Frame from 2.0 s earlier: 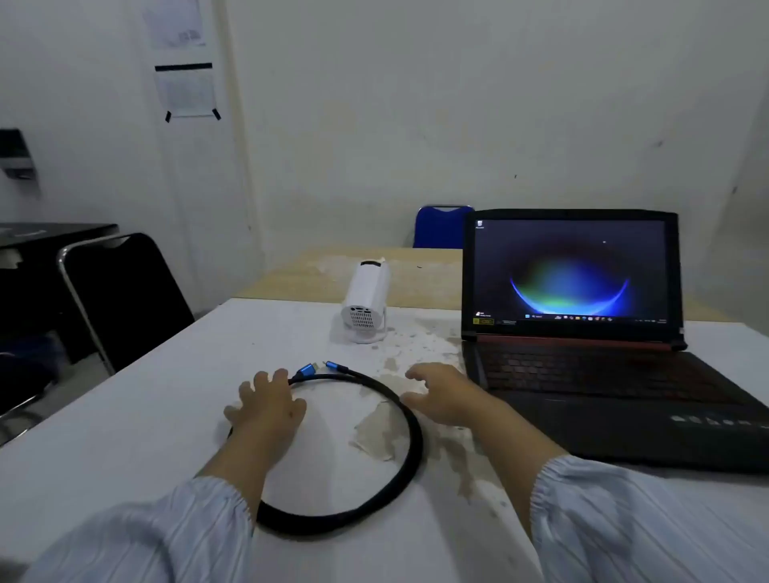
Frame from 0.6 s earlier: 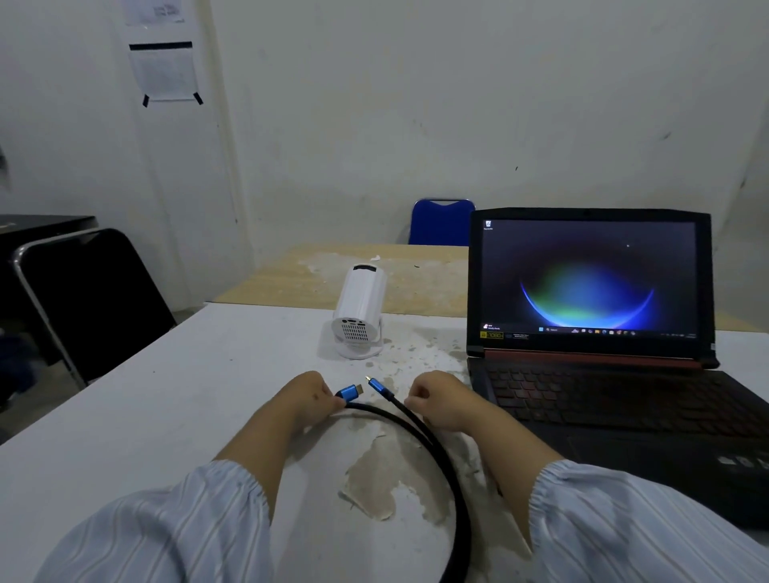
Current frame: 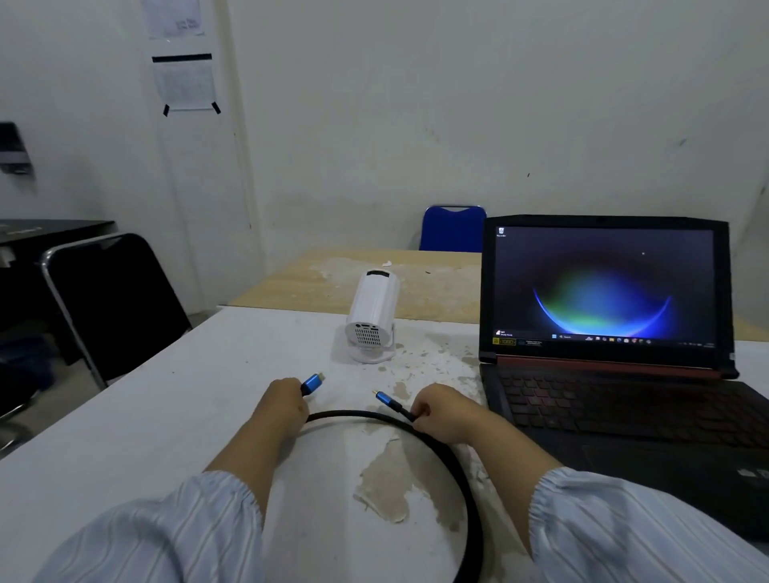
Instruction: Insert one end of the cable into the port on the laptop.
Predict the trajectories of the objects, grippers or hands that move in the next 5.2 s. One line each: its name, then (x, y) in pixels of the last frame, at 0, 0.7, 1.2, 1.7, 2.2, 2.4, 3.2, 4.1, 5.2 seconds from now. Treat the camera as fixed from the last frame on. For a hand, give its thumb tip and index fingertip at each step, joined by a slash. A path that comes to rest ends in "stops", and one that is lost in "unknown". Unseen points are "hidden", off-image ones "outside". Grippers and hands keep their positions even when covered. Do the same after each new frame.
black cable with blue connectors: (435, 447) (445, 456) (444, 450) (441, 452) (439, 450) (435, 451) (392, 409) (369, 378) (366, 364)
left hand: (291, 399)/(296, 397) (406, 358)/(414, 365) (441, 349)/(433, 346) (464, 363)/(470, 369) (471, 366)/(478, 375) (472, 368)/(469, 371) (474, 379)/(466, 373) (466, 393)/(469, 384) (470, 396)/(473, 383)
right hand: (417, 419)/(412, 422) (429, 395)/(431, 403) (444, 376)/(445, 371) (497, 368)/(491, 359) (477, 375)/(470, 364) (470, 378)/(468, 373) (467, 376)/(475, 376) (516, 370)/(490, 365) (512, 376)/(488, 372)

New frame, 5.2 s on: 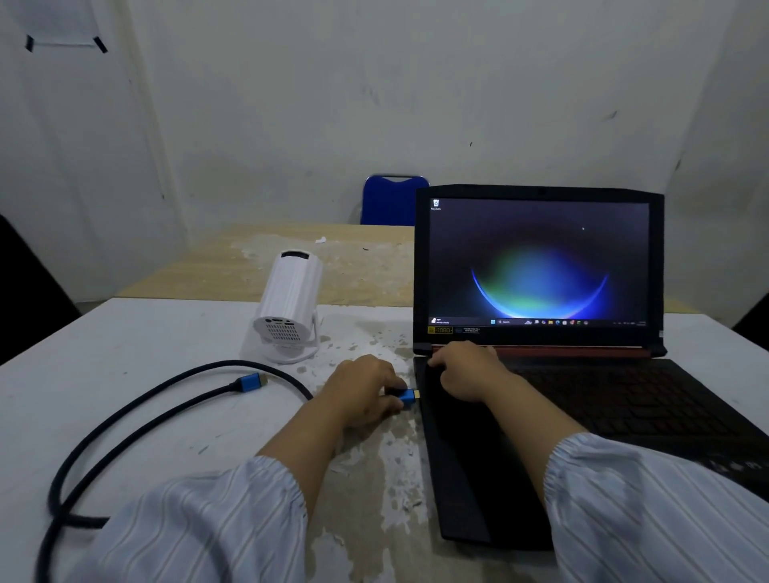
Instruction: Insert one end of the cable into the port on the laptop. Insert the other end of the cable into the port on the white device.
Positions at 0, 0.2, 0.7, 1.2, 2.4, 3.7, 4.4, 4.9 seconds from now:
black cable with blue connectors: (274, 371) (275, 371) (275, 363) (277, 359) (319, 437) (307, 440) (334, 419) (342, 413)
left hand: (402, 398)/(407, 380) (403, 397)/(405, 383) (405, 395)/(406, 383) (407, 395)/(410, 381) (265, 372)/(264, 361) (267, 372)/(274, 368) (264, 310)/(257, 302) (275, 305)/(253, 282)
right hand: (448, 371)/(423, 366) (446, 372)/(423, 365) (442, 369)/(422, 365) (438, 369)/(429, 375) (343, 377)/(341, 365) (283, 366)/(286, 364) (314, 319)/(304, 328) (304, 315)/(294, 324)

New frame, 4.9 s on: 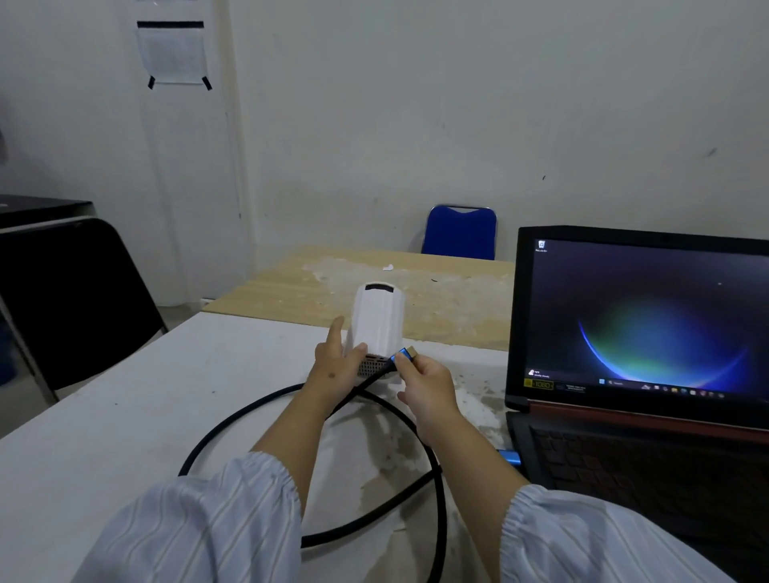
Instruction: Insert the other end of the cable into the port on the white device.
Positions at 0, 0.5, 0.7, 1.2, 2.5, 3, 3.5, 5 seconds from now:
black cable with blue connectors: (433, 471) (438, 466) (436, 466) (439, 464) (364, 470) (364, 469) (362, 471) (351, 437)
white cylindrical mini projector: (376, 327) (375, 329) (376, 344) (382, 348) stops
left hand: (364, 341)/(341, 314) (384, 347)/(357, 309) (377, 337)/(355, 318) (375, 327)/(369, 336) (375, 330)/(392, 322) (374, 332)/(393, 324) (376, 332)/(395, 324) (377, 324)/(367, 343)
right hand: (395, 355)/(385, 364) (410, 352)/(401, 367) (411, 347)/(405, 365) (413, 338)/(411, 358) (389, 361)/(382, 356) (391, 359)/(389, 358) (392, 359)/(388, 355) (394, 332)/(407, 332)

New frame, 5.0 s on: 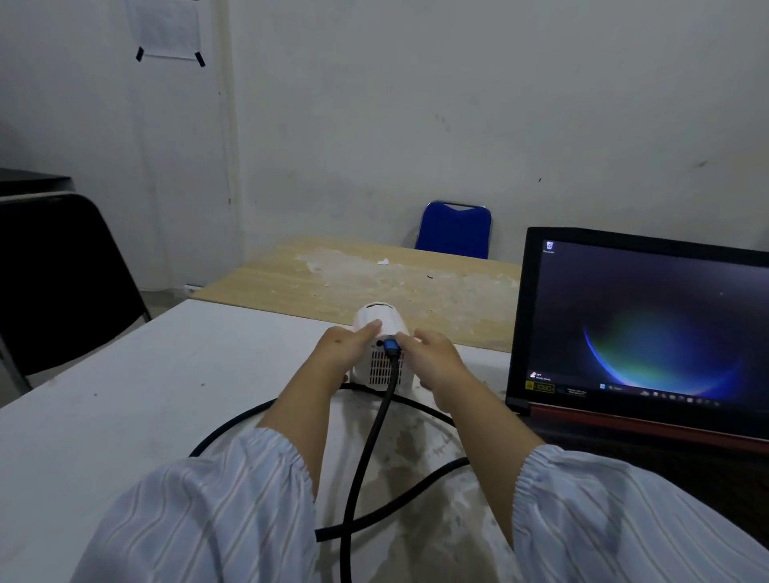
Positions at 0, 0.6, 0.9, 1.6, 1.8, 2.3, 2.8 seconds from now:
white cylindrical mini projector: (382, 345) (396, 337) (401, 336) (400, 337) (402, 333) stops
left hand: (379, 320)/(365, 339) (381, 328)/(378, 320) (380, 326)/(377, 316) (382, 325)/(373, 366) (381, 332)/(373, 362) (379, 340)/(368, 334) (382, 335)/(373, 332)
right hand: (396, 328)/(408, 329) (396, 344)/(418, 324) (398, 346)/(419, 326) (399, 346)/(418, 327) (394, 356)/(416, 329) (395, 362)/(417, 330) (400, 354)/(420, 326)

